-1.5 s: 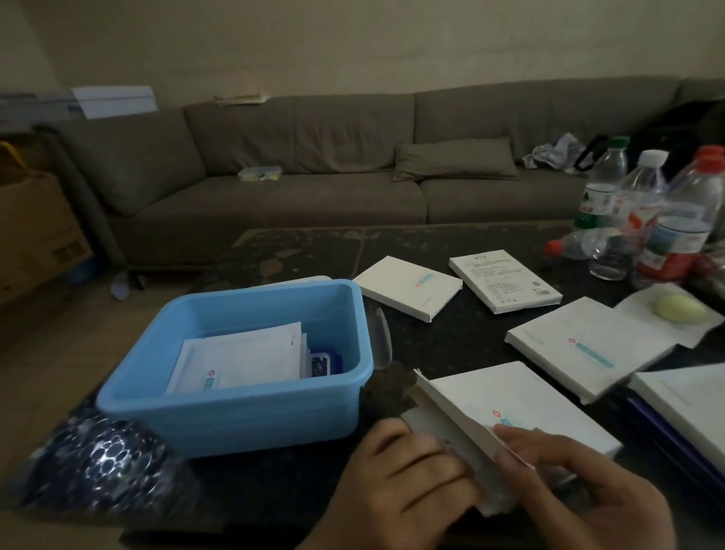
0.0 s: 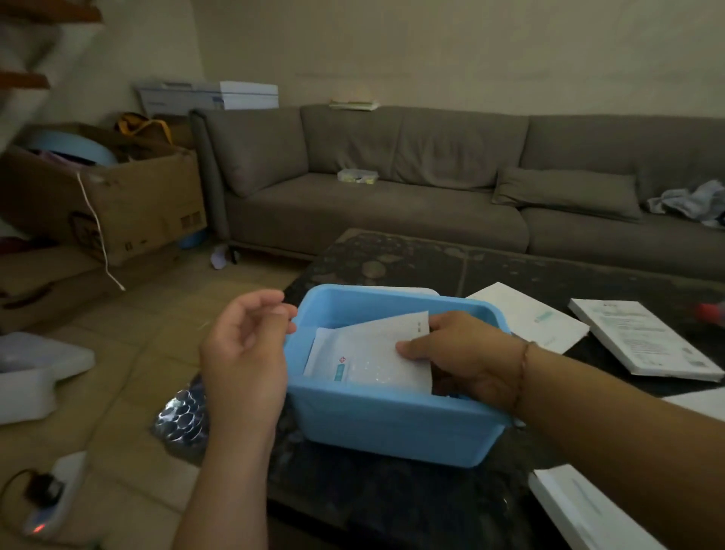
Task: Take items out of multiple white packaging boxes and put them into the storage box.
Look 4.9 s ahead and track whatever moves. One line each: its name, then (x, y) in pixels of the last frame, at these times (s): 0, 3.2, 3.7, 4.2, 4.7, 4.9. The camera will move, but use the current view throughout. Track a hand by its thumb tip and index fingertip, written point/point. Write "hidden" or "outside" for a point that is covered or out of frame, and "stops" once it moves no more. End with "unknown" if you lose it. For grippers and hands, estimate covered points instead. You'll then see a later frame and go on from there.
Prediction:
white mask sachet: (372, 355) (443, 375) hidden hidden hidden hidden
white mask sachet: hidden outside (459, 428) (371, 349) (360, 357) (361, 357)
left hand: (274, 306)/(285, 292) (623, 483)/(653, 454) (397, 327)/(405, 339) (257, 293)/(275, 283) (367, 428)/(348, 308) (365, 410)/(346, 307)
right hand: (393, 349)/(393, 345) outside (559, 409)/(527, 389) (397, 321)/(390, 320) (365, 378)/(365, 327) (362, 369)/(367, 323)

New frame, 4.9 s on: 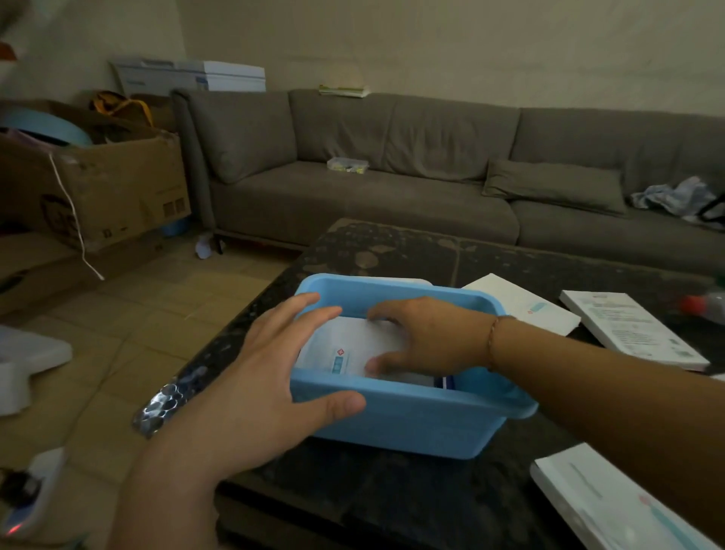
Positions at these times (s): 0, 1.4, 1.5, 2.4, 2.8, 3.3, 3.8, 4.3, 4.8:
white packaging box: (621, 505) (621, 505) (621, 505) (716, 497) outside outside (652, 510) stops
white mask sachet: hidden hidden hidden hidden hidden outside (627, 483) (399, 329) (372, 348)
left hand: (369, 403)/(345, 297) (353, 397)/(342, 294) (360, 372)/(345, 293) outside outside (651, 514)/(649, 505) (550, 353)/(549, 352) (248, 273)/(261, 266) (267, 268)/(280, 260)

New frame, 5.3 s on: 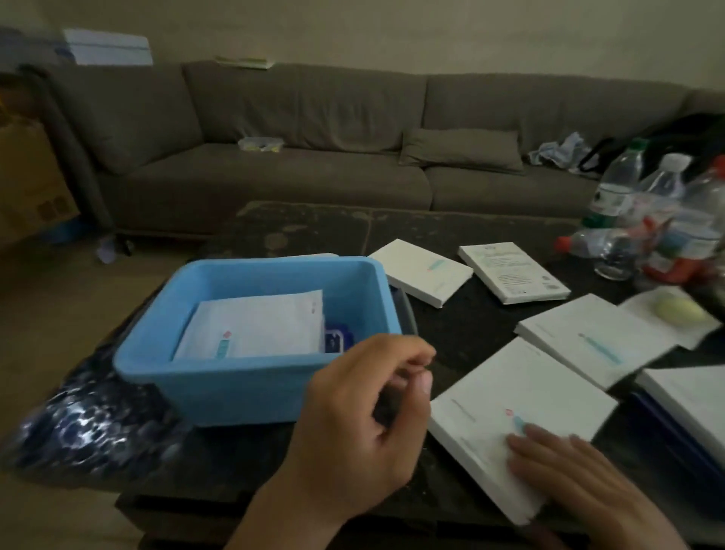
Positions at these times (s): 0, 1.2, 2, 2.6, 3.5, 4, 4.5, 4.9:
white packaging box: (521, 420) (609, 449) (602, 462) (593, 467) (548, 457) (575, 446) (535, 393) (514, 362)
left hand: (428, 361)/(437, 353) (499, 376)/(513, 368) (513, 391)/(506, 385) (506, 392)/(498, 388) (514, 397)/(505, 380) (568, 447)/(516, 380) (553, 469)/(522, 366) (516, 405)/(499, 341)
right hand: (522, 517)/(494, 465) (715, 417)/(673, 414) (601, 356)/(547, 398) (586, 383)/(550, 392) (533, 440)/(549, 424) (584, 443)/(650, 352) (550, 371)/(560, 339) (536, 309)/(541, 290)

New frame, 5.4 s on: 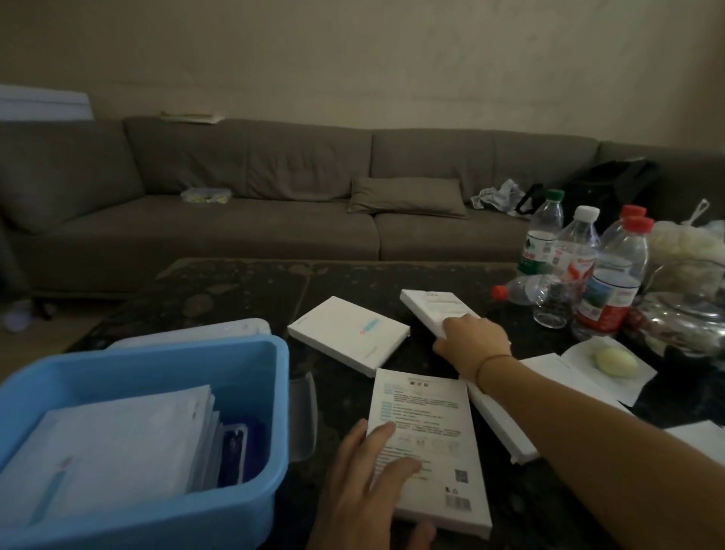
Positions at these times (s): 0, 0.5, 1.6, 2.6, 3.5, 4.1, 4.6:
white packaging box: (428, 445) (431, 426) stops
white packaging box: (442, 314) (433, 437) (454, 515) (441, 536) outside outside outside
left hand: (444, 535)/(432, 480) (408, 414)/(441, 419) outside/(437, 458) (434, 549)/(432, 484) (459, 510)/(438, 462) (444, 488)/(432, 473) (433, 490)/(426, 486)
right hand: (436, 338)/(449, 328) (464, 480)/(449, 483) (472, 451)/(471, 436) (467, 469)/(461, 458) (504, 527)/(501, 406) (498, 546)/(495, 417) (498, 538)/(497, 413)

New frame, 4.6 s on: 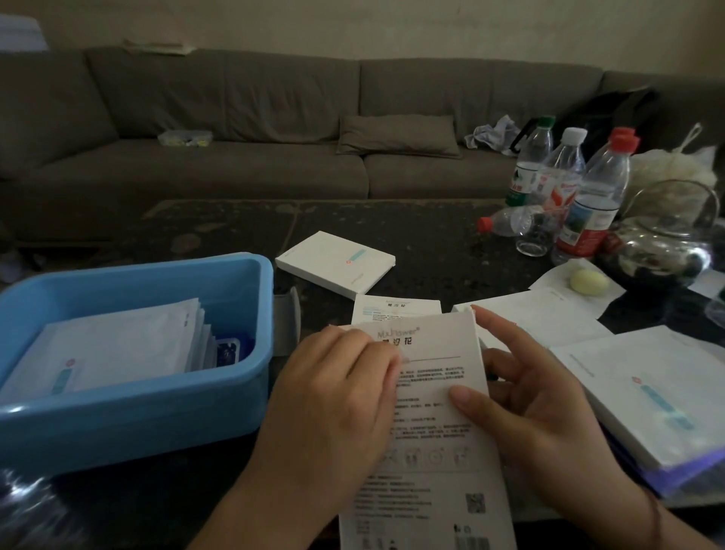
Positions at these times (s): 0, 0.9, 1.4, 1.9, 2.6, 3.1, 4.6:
white packaging box: (428, 437) (416, 466) (440, 467) (477, 413) (414, 426) (382, 447) (336, 494)
left hand: (402, 367)/(397, 369) (423, 386)/(405, 380) (367, 358)/(376, 384) (392, 350)/(428, 370) (364, 357)/(396, 345) (343, 353)/(364, 338) (307, 458)/(300, 418)
right hand: (456, 401)/(464, 307) (429, 419)/(435, 327) (487, 415)/(451, 326) (532, 374)/(499, 282) (495, 382)/(473, 360) (462, 388)/(433, 324) (361, 488)/(343, 495)

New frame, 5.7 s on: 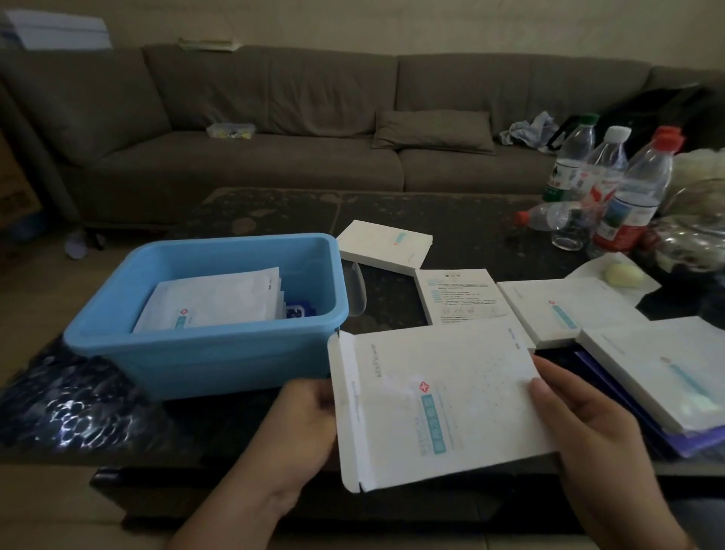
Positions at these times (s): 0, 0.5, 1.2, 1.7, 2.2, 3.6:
white packaging box: (442, 403) (485, 404) (517, 406) stops
white mask sachet: hidden (369, 424) (389, 415) (392, 408) (290, 350) (208, 309)
left hand: (374, 405)/(394, 402) (346, 405)/(348, 410) (367, 390)/(373, 412) (366, 360)/(366, 387) (281, 329)/(290, 296) (25, 262)/(49, 263)
right hand: (530, 388)/(521, 364) (563, 381)/(560, 361) (412, 476)/(419, 443) (423, 439)/(418, 410) (344, 299)/(310, 281) (167, 308)/(166, 279)

